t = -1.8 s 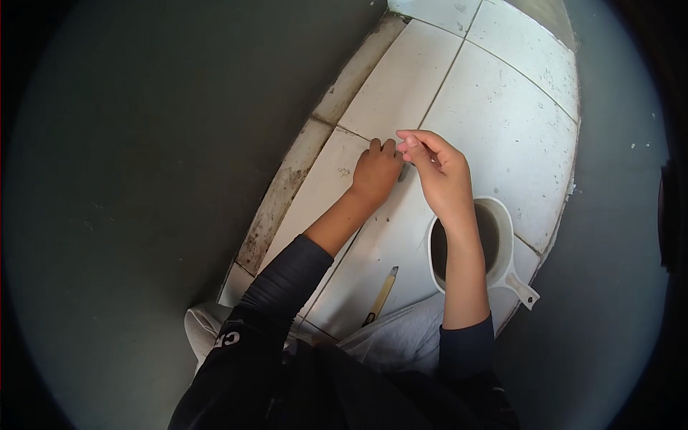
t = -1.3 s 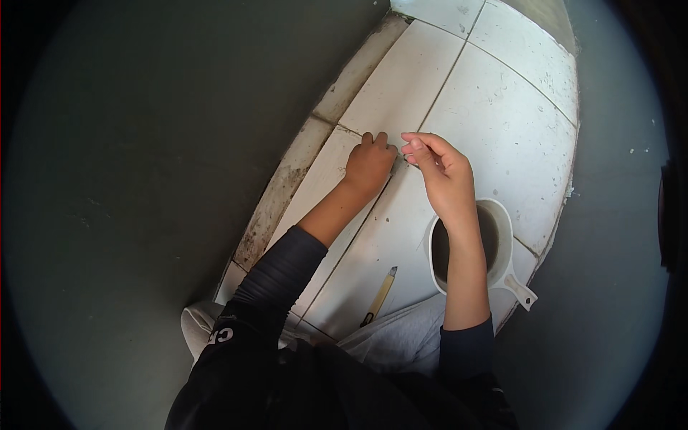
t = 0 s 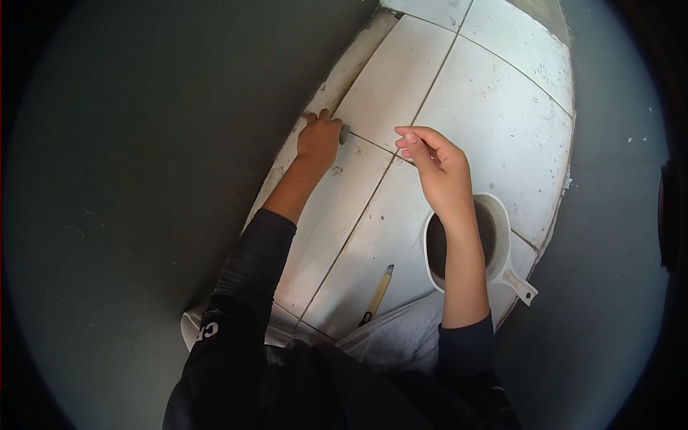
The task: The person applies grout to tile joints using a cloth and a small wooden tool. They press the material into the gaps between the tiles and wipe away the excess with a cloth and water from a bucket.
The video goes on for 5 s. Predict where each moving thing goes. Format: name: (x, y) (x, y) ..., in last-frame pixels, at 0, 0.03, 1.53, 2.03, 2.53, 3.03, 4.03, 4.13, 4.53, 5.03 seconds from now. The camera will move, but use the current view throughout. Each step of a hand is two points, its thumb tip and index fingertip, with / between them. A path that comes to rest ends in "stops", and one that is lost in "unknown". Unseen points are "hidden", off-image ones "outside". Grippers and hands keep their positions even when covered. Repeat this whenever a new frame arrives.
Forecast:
cloth bundle with a grout-stained pad: (340, 132) (341, 133) (385, 186) (382, 192) (378, 201) (364, 226) (322, 291) (309, 289) (267, 315) (186, 379)
left hand: (326, 135)/(336, 130) (331, 138)/(339, 133) (375, 182)/(377, 179) (372, 193)/(375, 186) (364, 206)/(367, 196) (352, 230)/(356, 218) (315, 293)/(317, 279) (308, 291)/(308, 276) (258, 319)/(272, 305) (183, 388)/(183, 369)

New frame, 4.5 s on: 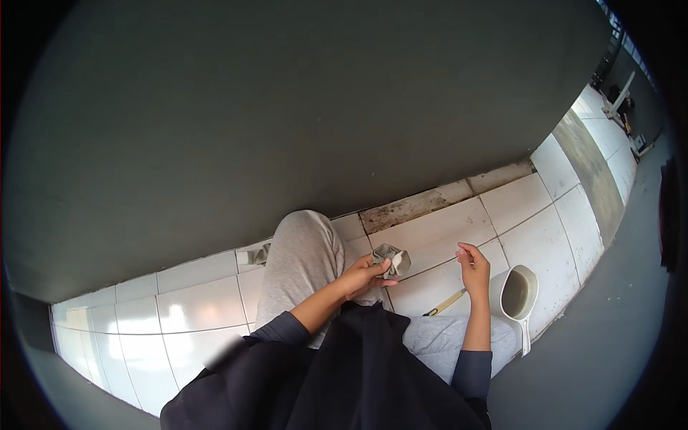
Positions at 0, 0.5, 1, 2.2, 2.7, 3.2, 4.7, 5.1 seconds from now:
cloth bundle with a grout-stained pad: (391, 261) (256, 254) (223, 260) (453, 291) (442, 300) (466, 303) (477, 305) (476, 305)
grey-green wiping rag: (259, 255) (259, 255) hidden (558, 287) (506, 286) (504, 284) (498, 283) (514, 282)
left hand: (387, 259)/(397, 259) (236, 258)/(262, 243) (206, 264)/(226, 249) (441, 282)/(459, 287) (434, 289)/(446, 296) (460, 293)/(470, 302) (471, 294)/(483, 308) (469, 294)/(482, 306)
right hand: (462, 249)/(461, 245) (307, 235)/(300, 228) (276, 260)/(278, 251) (559, 280)/(559, 277) (499, 294)/(512, 282) (500, 285)/(507, 286) (492, 288)/(501, 280) (510, 272)/(510, 281)

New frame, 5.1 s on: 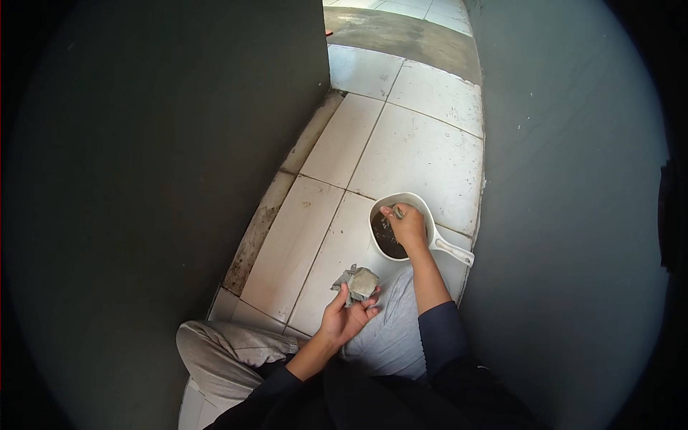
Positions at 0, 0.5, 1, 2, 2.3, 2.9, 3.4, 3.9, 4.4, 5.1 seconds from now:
cloth bundle with a grout-stained pad: (358, 283) (294, 291) (241, 306) (205, 296) (206, 294) (210, 294) (210, 293) (209, 296) (212, 297) (219, 298)
grey-green wiping rag: (396, 213) (407, 202) (406, 205) (325, 240) (291, 268) (282, 289) (251, 305) (297, 290) (312, 284) (306, 307)
left hand: (339, 282)/(367, 277) (275, 294)/(301, 283) (225, 311)/(244, 299) (193, 302)/(206, 290) (196, 298)/(208, 288) (200, 296)/(211, 288) (199, 297)/(212, 288) (199, 298)/(211, 291) (202, 300)/(214, 291) (208, 303)/(222, 293)
right hand: (381, 210)/(392, 215) (399, 195)/(400, 210) (394, 204)/(398, 207) (328, 246)/(323, 233) (285, 281)/(292, 260) (293, 265)/(278, 260) (258, 284)/(254, 285) (286, 276)/(299, 259) (306, 290)/(300, 264) (298, 325)/(271, 318)

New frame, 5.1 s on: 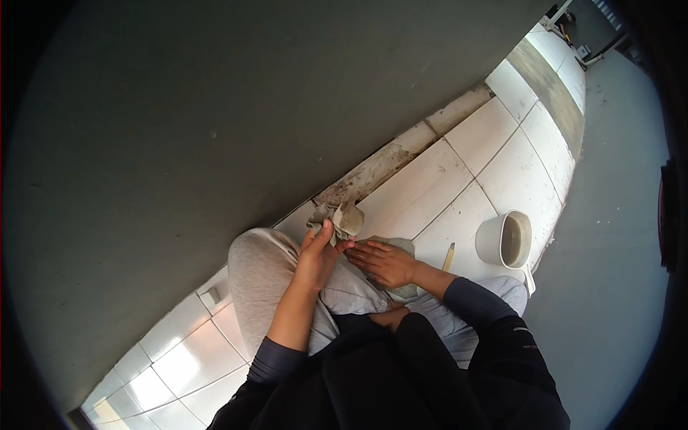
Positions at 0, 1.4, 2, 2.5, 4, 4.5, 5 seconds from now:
cloth bundle with a grout-stained pad: (339, 220) (395, 271) (395, 275) (395, 278) (429, 264) (508, 228) (503, 226)
grey-green wiping rag: (396, 264) (431, 200) (443, 182) (453, 174) (507, 233) (500, 244) (493, 242)
left hand: (323, 220)/(342, 215) (384, 265)/(401, 265) (382, 270)/(398, 274) (381, 271)/(397, 278) (429, 261)/(434, 262) (511, 229)/(511, 228) (506, 225)/(504, 222)
right hand: (374, 277)/(352, 259) (412, 192)/(405, 169) (431, 165)/(429, 145) (439, 157)/(437, 137) (520, 227)/(528, 225) (499, 240)/(504, 232) (491, 241)/(498, 232)

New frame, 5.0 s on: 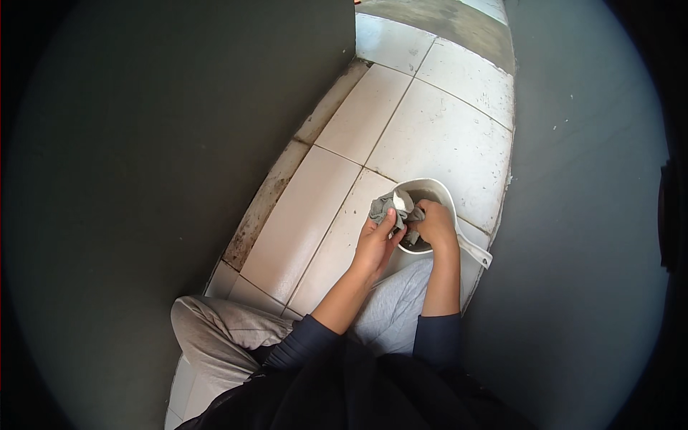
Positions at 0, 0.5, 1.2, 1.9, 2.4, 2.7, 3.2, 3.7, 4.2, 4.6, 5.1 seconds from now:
cloth bundle with a grout-stained pad: (392, 210) (410, 212) (413, 207) (415, 202) (417, 203) (410, 193) (369, 186) (258, 252) (245, 254) (242, 253) (249, 263)
grey-green wiping rag: (415, 224) hidden hidden hidden hidden (421, 203) (426, 192) (367, 237) (307, 280) (289, 299) (331, 242)
left hand: (392, 208)/(397, 203) (413, 216)/(411, 197) (408, 220)/(410, 214) (403, 209)/(412, 196) (404, 209)/(417, 191) (396, 200)/(408, 178) (358, 197)/(368, 172) (256, 265)/(257, 243) (252, 259)/(242, 241) (247, 261)/(238, 240) (256, 266)/(246, 248)
right hand: (411, 224)/(418, 209) (427, 217)/(423, 203) (422, 231)/(422, 220) (410, 217)/(409, 214) (411, 220)/(412, 217) (410, 200)/(412, 198) (419, 176)/(415, 200) (429, 181)/(427, 197) (313, 283)/(300, 268) (294, 301)/(285, 295) (333, 245)/(329, 238)

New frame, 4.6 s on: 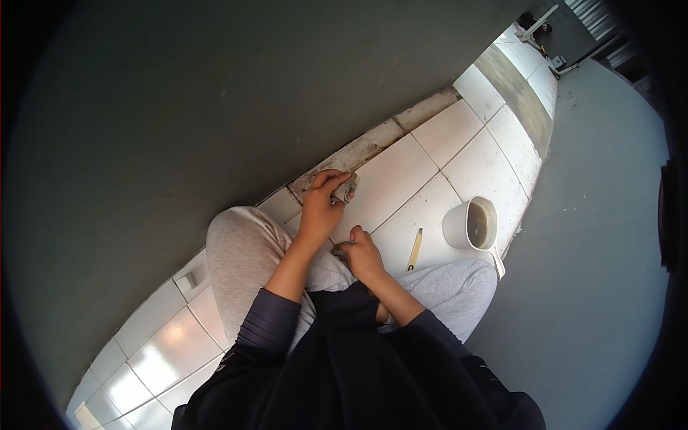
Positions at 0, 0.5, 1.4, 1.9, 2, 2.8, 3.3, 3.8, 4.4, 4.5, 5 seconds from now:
cloth bundle with a grout-stained pad: (344, 189) (348, 201) (330, 188) (322, 172) (319, 172) (322, 172) (325, 171) (334, 188) (344, 208) (346, 212) (365, 227)
grey-green wiping rag: (341, 253) (391, 217) (443, 170) (372, 191) (350, 198) (329, 229) (408, 224) (372, 238) (481, 229) (477, 228) (513, 250)
left hand: (343, 198)/(349, 175) (354, 206)/(355, 185) (338, 195)/(338, 175) (332, 174)/(324, 157) (329, 174)/(320, 157) (333, 174)/(324, 157) (335, 173)/(327, 158) (345, 192)/(341, 175) (346, 203)/(350, 204) (346, 204)/(349, 206) (362, 217)/(369, 222)
right hand: (345, 256)/(337, 248) (391, 220)/(390, 213) (442, 171)/(447, 168) (378, 183)/(372, 175) (354, 194)/(349, 186) (343, 229)/(328, 226) (410, 226)/(407, 229) (376, 242)/(374, 244) (486, 227)/(488, 221) (485, 224)/(486, 219) (522, 247)/(523, 246)

